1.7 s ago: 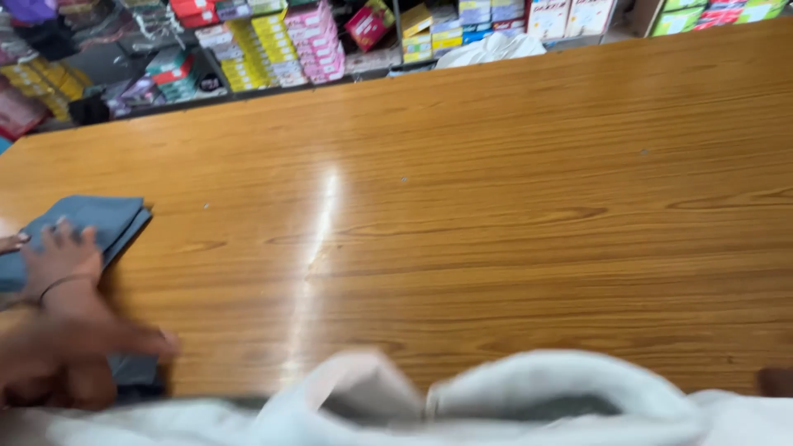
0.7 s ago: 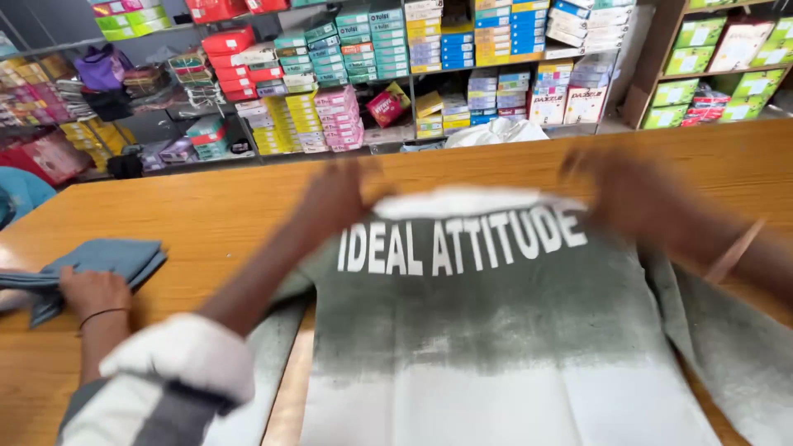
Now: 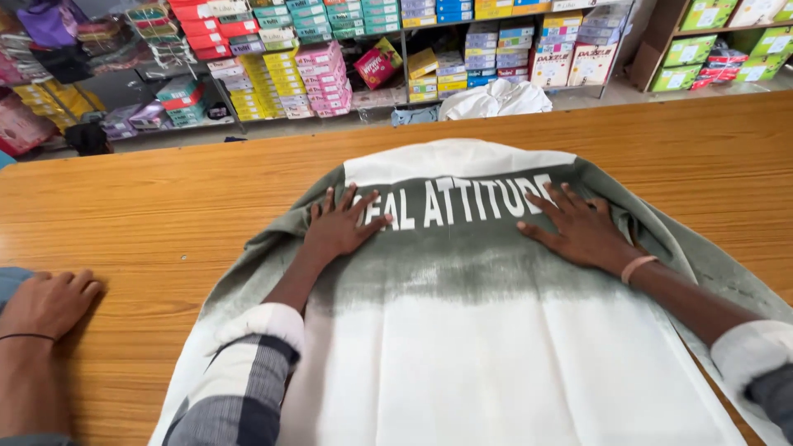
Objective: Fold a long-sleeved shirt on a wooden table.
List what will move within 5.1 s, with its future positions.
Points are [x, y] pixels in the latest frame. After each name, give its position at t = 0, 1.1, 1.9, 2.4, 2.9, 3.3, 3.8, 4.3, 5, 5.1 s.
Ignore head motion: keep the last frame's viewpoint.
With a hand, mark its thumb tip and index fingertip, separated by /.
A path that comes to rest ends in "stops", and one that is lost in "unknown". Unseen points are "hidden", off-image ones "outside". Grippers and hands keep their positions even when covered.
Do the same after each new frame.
white and green long-sleeved shirt: [477, 316] [474, 356] [465, 347] [454, 355] [468, 389] [457, 382] [428, 398] [422, 367] [422, 360] [416, 360]
left hand: [388, 224]/[374, 193] outside outside [566, 382]/[568, 317] [491, 305]/[449, 229] [370, 222]/[374, 196] [284, 202]/[307, 179] [254, 207]/[274, 192] outside/[462, 390] outside
right hand: [526, 233]/[532, 194] [538, 236]/[549, 235] [650, 201]/[678, 143] [628, 329]/[629, 276] [607, 402]/[623, 311] outside/[716, 419] outside [492, 291]/[490, 270] [505, 243]/[500, 227] [503, 240]/[498, 221]

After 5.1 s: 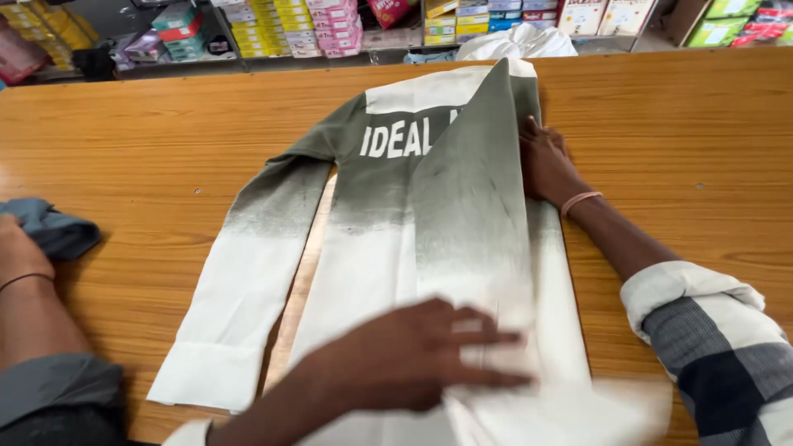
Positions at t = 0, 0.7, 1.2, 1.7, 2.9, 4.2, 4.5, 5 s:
white and green long-sleeved shirt: [428, 254] [436, 252] [437, 249] [439, 235] [435, 241] [431, 231] [428, 226] [433, 231]
left hand: [455, 394]/[517, 359] [479, 407]/[531, 373] outside/[519, 442] [532, 404]/[583, 377] [515, 426]/[522, 426] [520, 391]/[561, 353] [535, 328]/[544, 282] [542, 329]/[551, 268]
right hand: [523, 150]/[520, 130] [531, 108]/[538, 124] [524, 120]/[529, 108] [484, 135]/[494, 98] [479, 111]/[487, 102] [479, 113]/[498, 89] [476, 110]/[495, 85] [480, 108]/[499, 82]

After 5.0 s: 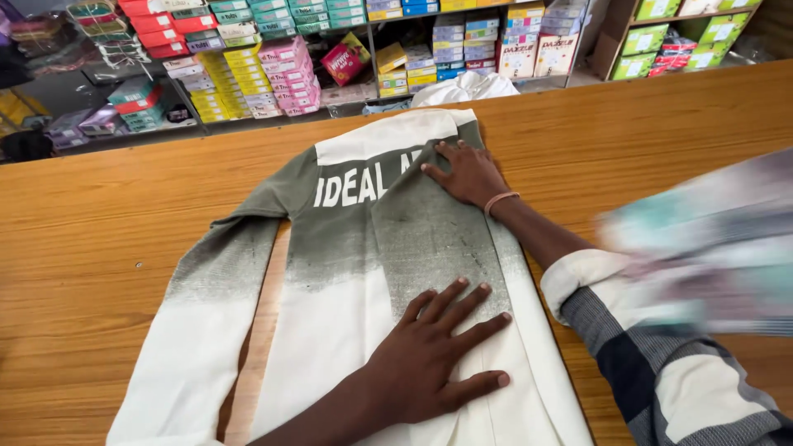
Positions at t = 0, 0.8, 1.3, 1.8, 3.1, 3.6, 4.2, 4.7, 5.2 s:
white and green long-sleeved shirt: [390, 291] [390, 297] [396, 302] [386, 290] [382, 271] [386, 284] [388, 281] [395, 272] [388, 277]
left hand: [503, 385]/[505, 318] [518, 406]/[515, 327] [521, 408]/[516, 327] outside/[563, 402] [424, 264]/[431, 225] outside/[498, 365] [456, 438]/[486, 353] [54, 296]/[72, 280] [408, 364]/[430, 328]

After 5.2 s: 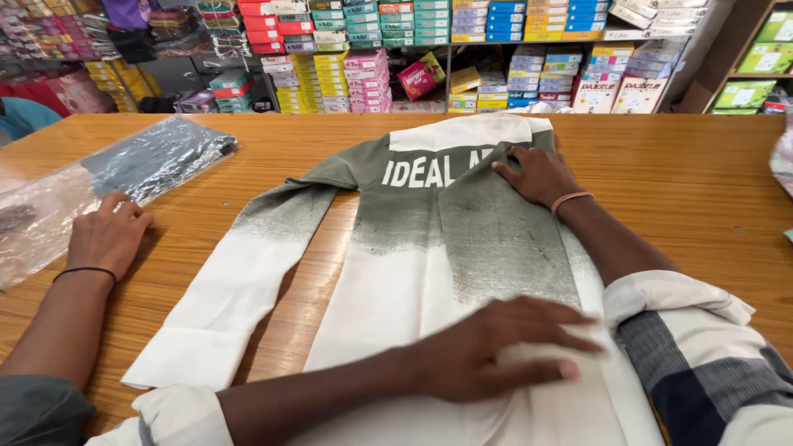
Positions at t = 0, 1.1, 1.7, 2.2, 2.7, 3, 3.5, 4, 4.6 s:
left hand: [472, 335]/[495, 311] [566, 444]/[607, 407] [546, 443]/[586, 373] outside/[593, 435] [546, 385]/[544, 302] [263, 284]/[279, 261] [439, 330]/[457, 295] [351, 311]/[369, 284] [140, 227]/[143, 225]

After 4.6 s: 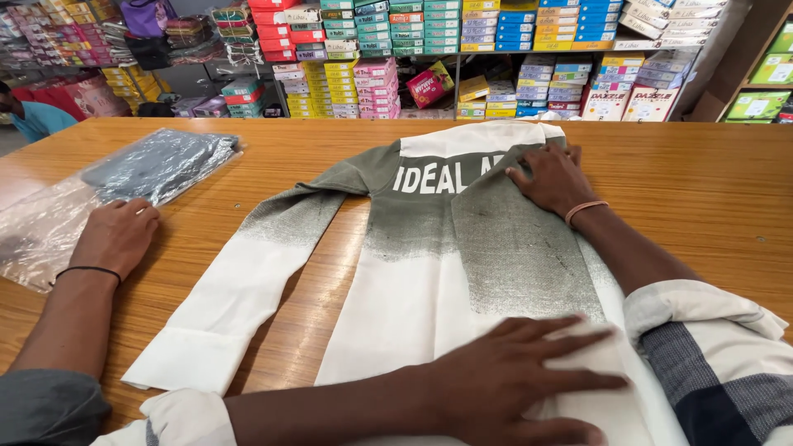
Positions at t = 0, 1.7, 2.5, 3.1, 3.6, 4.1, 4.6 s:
left hand: [146, 224]/[148, 222] [345, 353]/[367, 316] [552, 380]/[562, 311] [557, 381]/[560, 305] [562, 387]/[572, 313] [567, 386]/[568, 308] [581, 419]/[605, 353]
right hand: [506, 174]/[520, 166] [509, 176]/[522, 171] [502, 171]/[522, 165] [464, 193]/[480, 165] [508, 176]/[547, 137] [470, 195]/[496, 167] [509, 185]/[516, 157]

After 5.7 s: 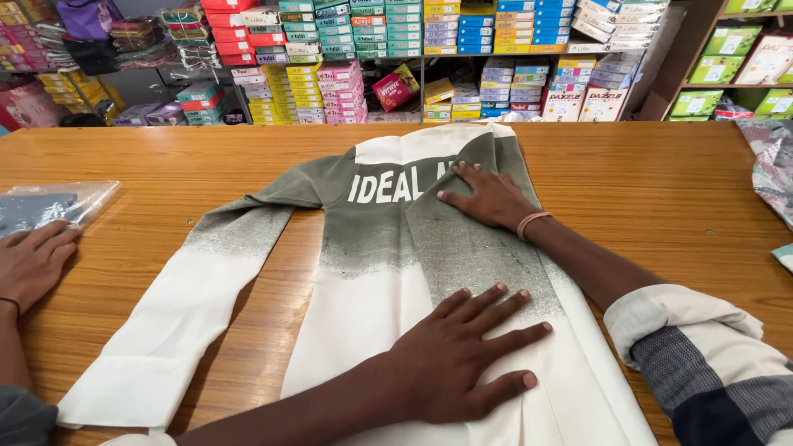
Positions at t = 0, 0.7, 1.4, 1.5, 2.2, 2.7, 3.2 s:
left hand: [529, 384]/[547, 326] outside outside/[580, 412] outside/[576, 436] outside outside outside

